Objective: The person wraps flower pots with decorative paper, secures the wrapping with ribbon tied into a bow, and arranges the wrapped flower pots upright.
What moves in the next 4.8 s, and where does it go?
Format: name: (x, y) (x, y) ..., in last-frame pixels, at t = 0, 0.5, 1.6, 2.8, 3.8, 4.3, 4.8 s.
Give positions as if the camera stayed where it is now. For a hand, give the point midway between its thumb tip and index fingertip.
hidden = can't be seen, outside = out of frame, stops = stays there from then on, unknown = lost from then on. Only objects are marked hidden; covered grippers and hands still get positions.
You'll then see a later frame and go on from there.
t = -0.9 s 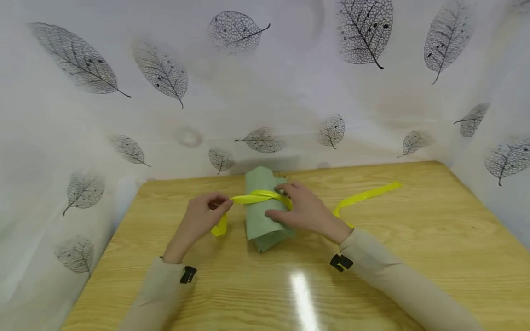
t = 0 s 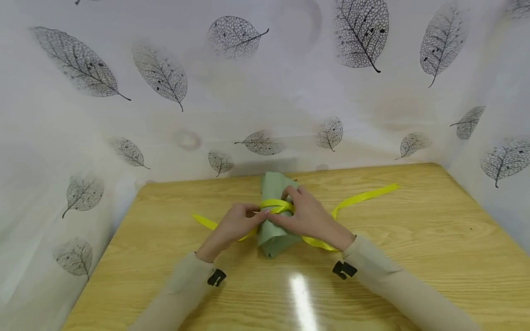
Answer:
flower pot wrapped in green paper: (276, 219) (274, 219) (282, 221) (283, 222) (283, 220) stops
yellow ribbon: (279, 205) (280, 208) (287, 213) (287, 215) (292, 206) stops
left hand: (269, 211) (254, 214) (282, 216) (282, 214) (281, 212) (284, 212) (287, 211)
right hand: (275, 210) (280, 214) (300, 219) (295, 225) (291, 203) stops

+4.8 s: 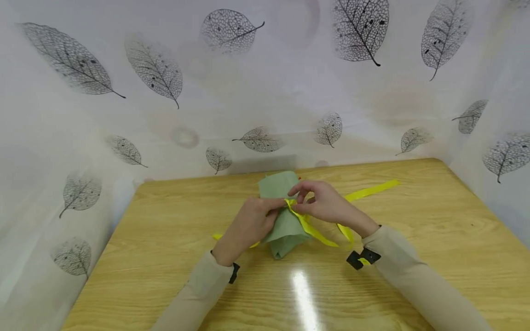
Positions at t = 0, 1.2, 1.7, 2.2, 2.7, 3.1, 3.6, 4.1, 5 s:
left hand: (285, 209) (264, 216) (259, 221) (257, 218) (254, 213) (250, 218) (240, 221) stops
right hand: (292, 204) (321, 207) (347, 210) (362, 203) (371, 200) (381, 198) (396, 195) (401, 214) (405, 222)

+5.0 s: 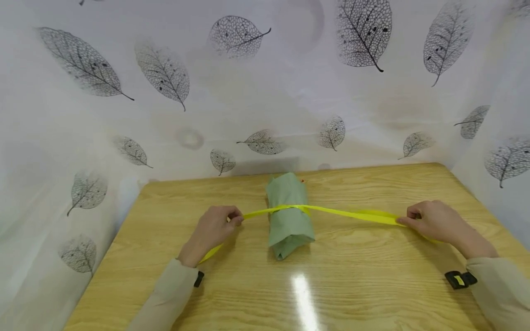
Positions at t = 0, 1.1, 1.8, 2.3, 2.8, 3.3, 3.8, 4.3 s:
yellow ribbon: (299, 207) (295, 204) (296, 204) (296, 204) (296, 204) (294, 204) (279, 205) (286, 204)
left hand: (243, 222) (253, 212) (261, 206) (263, 209) (264, 211) (268, 215) (266, 220) (266, 211)
right hand: (407, 225) (367, 214) (375, 193) (351, 185) (319, 181) (286, 185) (267, 193) (281, 195)

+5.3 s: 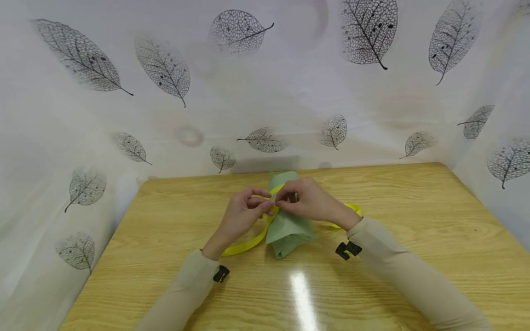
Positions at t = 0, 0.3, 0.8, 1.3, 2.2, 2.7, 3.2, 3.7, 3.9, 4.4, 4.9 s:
left hand: (270, 201) (257, 193) (250, 204) (209, 265) (269, 198) (268, 200) (265, 201) (264, 203) stops
right hand: (277, 205) (280, 202) (280, 200) (281, 197) (274, 198) (269, 207) (240, 265) (247, 267) (245, 270) (273, 237) (370, 240)

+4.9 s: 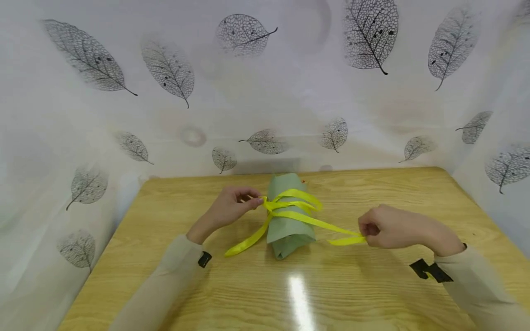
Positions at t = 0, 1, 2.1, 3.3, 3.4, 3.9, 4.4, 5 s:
left hand: (261, 203) (266, 197) (273, 193) (275, 186) (275, 184) (281, 192) (285, 197) (286, 199)
right hand: (370, 241) (371, 211) (313, 202) (295, 195) (294, 197) stops

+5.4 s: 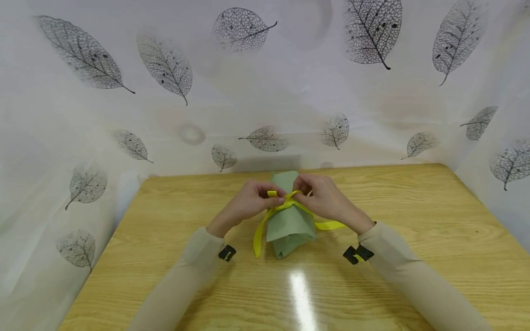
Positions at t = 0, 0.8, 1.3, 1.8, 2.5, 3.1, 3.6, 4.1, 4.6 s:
left hand: (285, 200) (284, 203) (282, 199) (271, 202) (268, 205) (269, 195) (268, 199) (268, 205) (266, 207)
right hand: (294, 196) (295, 200) (295, 195) (309, 200) (327, 204) (321, 201) (327, 196) (332, 203) (339, 206)

